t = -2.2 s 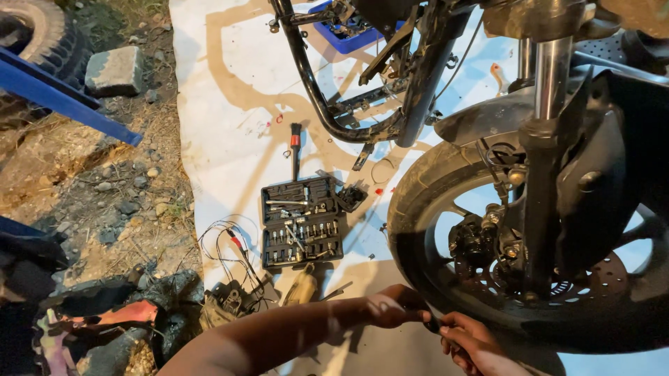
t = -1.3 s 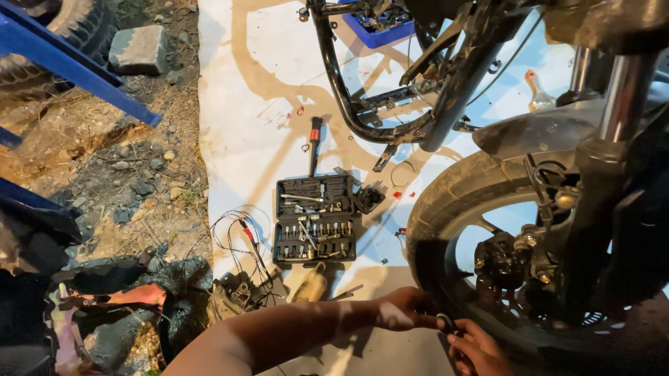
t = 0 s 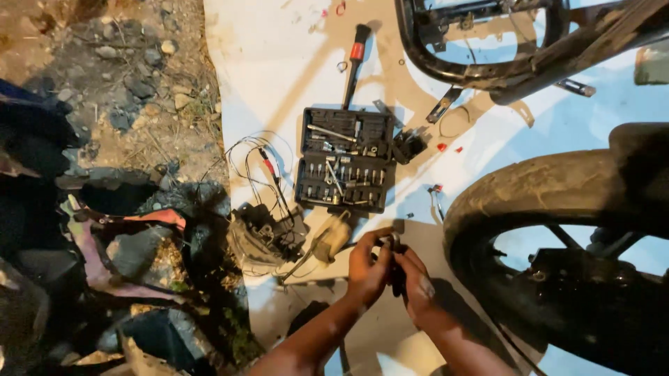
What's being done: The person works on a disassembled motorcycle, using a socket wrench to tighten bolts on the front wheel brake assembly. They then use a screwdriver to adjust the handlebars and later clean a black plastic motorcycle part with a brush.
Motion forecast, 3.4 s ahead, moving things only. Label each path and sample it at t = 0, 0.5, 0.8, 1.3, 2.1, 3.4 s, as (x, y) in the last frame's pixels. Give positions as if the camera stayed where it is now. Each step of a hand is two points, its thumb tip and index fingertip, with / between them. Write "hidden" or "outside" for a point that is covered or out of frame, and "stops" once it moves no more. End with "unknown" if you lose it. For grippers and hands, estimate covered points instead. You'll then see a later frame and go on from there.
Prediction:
ratchet socket wrench: (396, 256) (409, 231) (396, 226) (384, 222) (295, 142) hidden
black detailing brush with red collar: (354, 63) (354, 63) (354, 63) (354, 63) (354, 63) (331, 94)
left hand: (390, 245)/(394, 234) (354, 264)/(348, 253) (320, 272)/(318, 269) (309, 281)/(306, 276) (64, 197)/(53, 172) outside
right hand: (399, 255)/(389, 254) (404, 234)/(403, 235) (395, 227)/(397, 220) (372, 247)/(378, 237) (290, 148)/(298, 142) (339, 103)/(349, 104)

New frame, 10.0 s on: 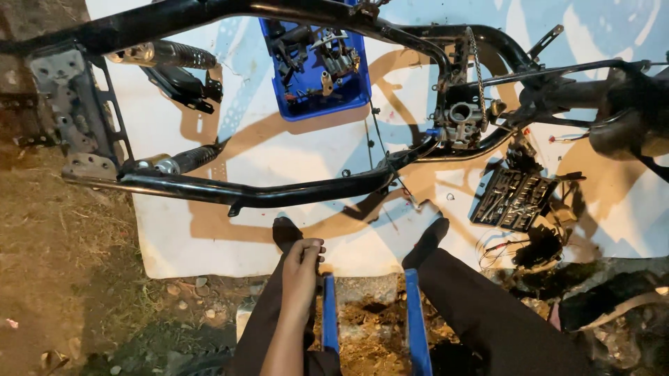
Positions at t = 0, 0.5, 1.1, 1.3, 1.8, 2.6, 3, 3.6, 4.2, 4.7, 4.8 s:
black detailing brush with red collar: hidden hidden (515, 218) (556, 199) outside hidden hidden hidden outside outside outside
blue plastic stool: (369, 328) (374, 321) (498, 322) (498, 322) (498, 322) hidden hidden hidden hidden hidden hidden
metal carburetor with cable: (461, 118) (461, 118) (461, 118) (461, 118) (461, 118) outside outside stops
left hand: (318, 245)/(324, 244) (316, 243)/(319, 244) (413, 179)/(393, 165) (486, 181)/(484, 123) (613, 212)/(587, 182) outside unknown

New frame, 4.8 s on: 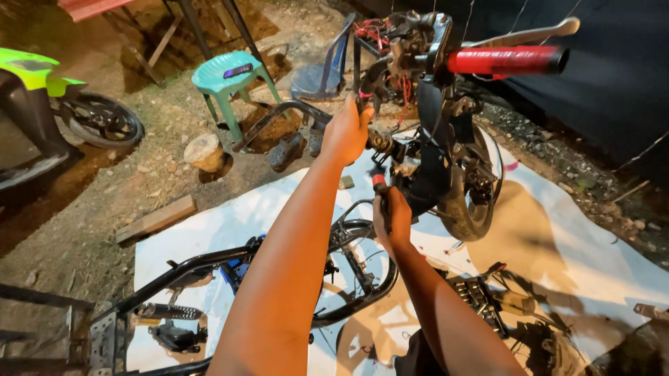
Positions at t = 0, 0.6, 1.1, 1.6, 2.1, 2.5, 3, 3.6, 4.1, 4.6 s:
black detailing brush with red collar: (382, 195) (370, 199) (426, 193) (417, 200) (428, 202) (428, 201) (415, 206) (406, 192) (389, 116) (377, 141)
left hand: (371, 109)/(355, 98) (367, 113)/(356, 103) (363, 114)/(355, 104) (364, 111)/(358, 102) (365, 111)/(357, 99) (367, 111)/(358, 98) (377, 106)/(363, 98) (304, 230)/(306, 221) (304, 239)/(305, 233) (296, 243)/(296, 237)
right hand: (379, 194)/(385, 197) (368, 195)/(375, 196) (420, 187)/(423, 186) (412, 193)/(416, 196) (424, 192)/(424, 200) (426, 189)/(427, 198) (411, 199)/(411, 204) (403, 183)/(410, 185) (384, 121)/(391, 120) (373, 131)/(380, 135)

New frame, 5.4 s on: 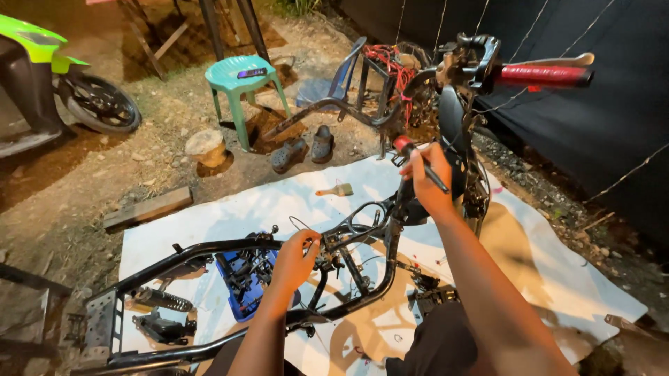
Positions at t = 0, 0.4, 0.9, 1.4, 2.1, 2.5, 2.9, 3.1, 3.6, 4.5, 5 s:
black detailing brush with red collar: (417, 160) (412, 177) (368, 223) (293, 281) (286, 318) (297, 303) (306, 291) (299, 309) (298, 306) (307, 292) (310, 289)
metal carburetor with cable: (321, 254) (323, 254) (303, 265) stops
left hand: (318, 243)/(318, 237) (321, 246)/(319, 240) (280, 328)/(266, 322) (240, 345)/(220, 336) (246, 347)/(223, 330) (246, 349)/(221, 331) (245, 351)/(220, 332) (245, 354)/(219, 336) (248, 352)/(222, 333) (249, 350)/(223, 332) (254, 348)/(228, 332)
right hand: (418, 152)/(420, 159) (408, 166)/(410, 173) (362, 217)/(366, 222) (289, 291)/(288, 285) (281, 321)/(284, 319) (293, 306)/(295, 303) (299, 297)/(299, 302) (297, 307)/(299, 306) (295, 304)/(294, 302) (303, 294)/(306, 292) (305, 296)/(304, 293)

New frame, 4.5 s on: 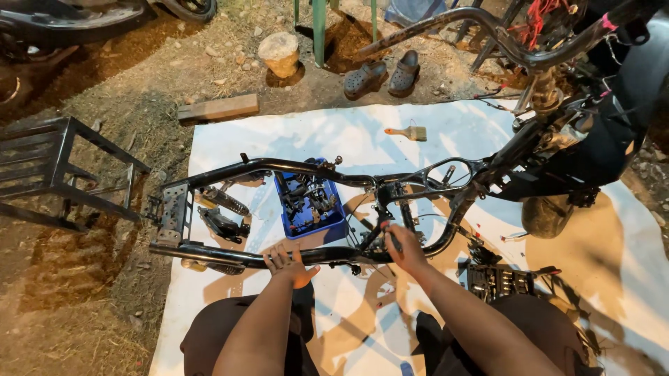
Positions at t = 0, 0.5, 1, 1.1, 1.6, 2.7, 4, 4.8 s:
black detailing brush with red collar: (390, 233) (393, 231) (415, 215) (425, 202) outside outside outside outside
black plastic motorcycle fairing: hidden hidden hidden hidden hidden outside outside (410, 314)
left hand: (319, 266)/(296, 242) (323, 265)/(300, 242) (322, 267)/(300, 241) (325, 267)/(302, 242) (385, 243)/(373, 219) outside outside (336, 348)/(321, 276)
right hand: (385, 234)/(388, 232) (387, 236)/(386, 233) (410, 216)/(413, 214) (421, 197)/(421, 198) outside outside outside outside

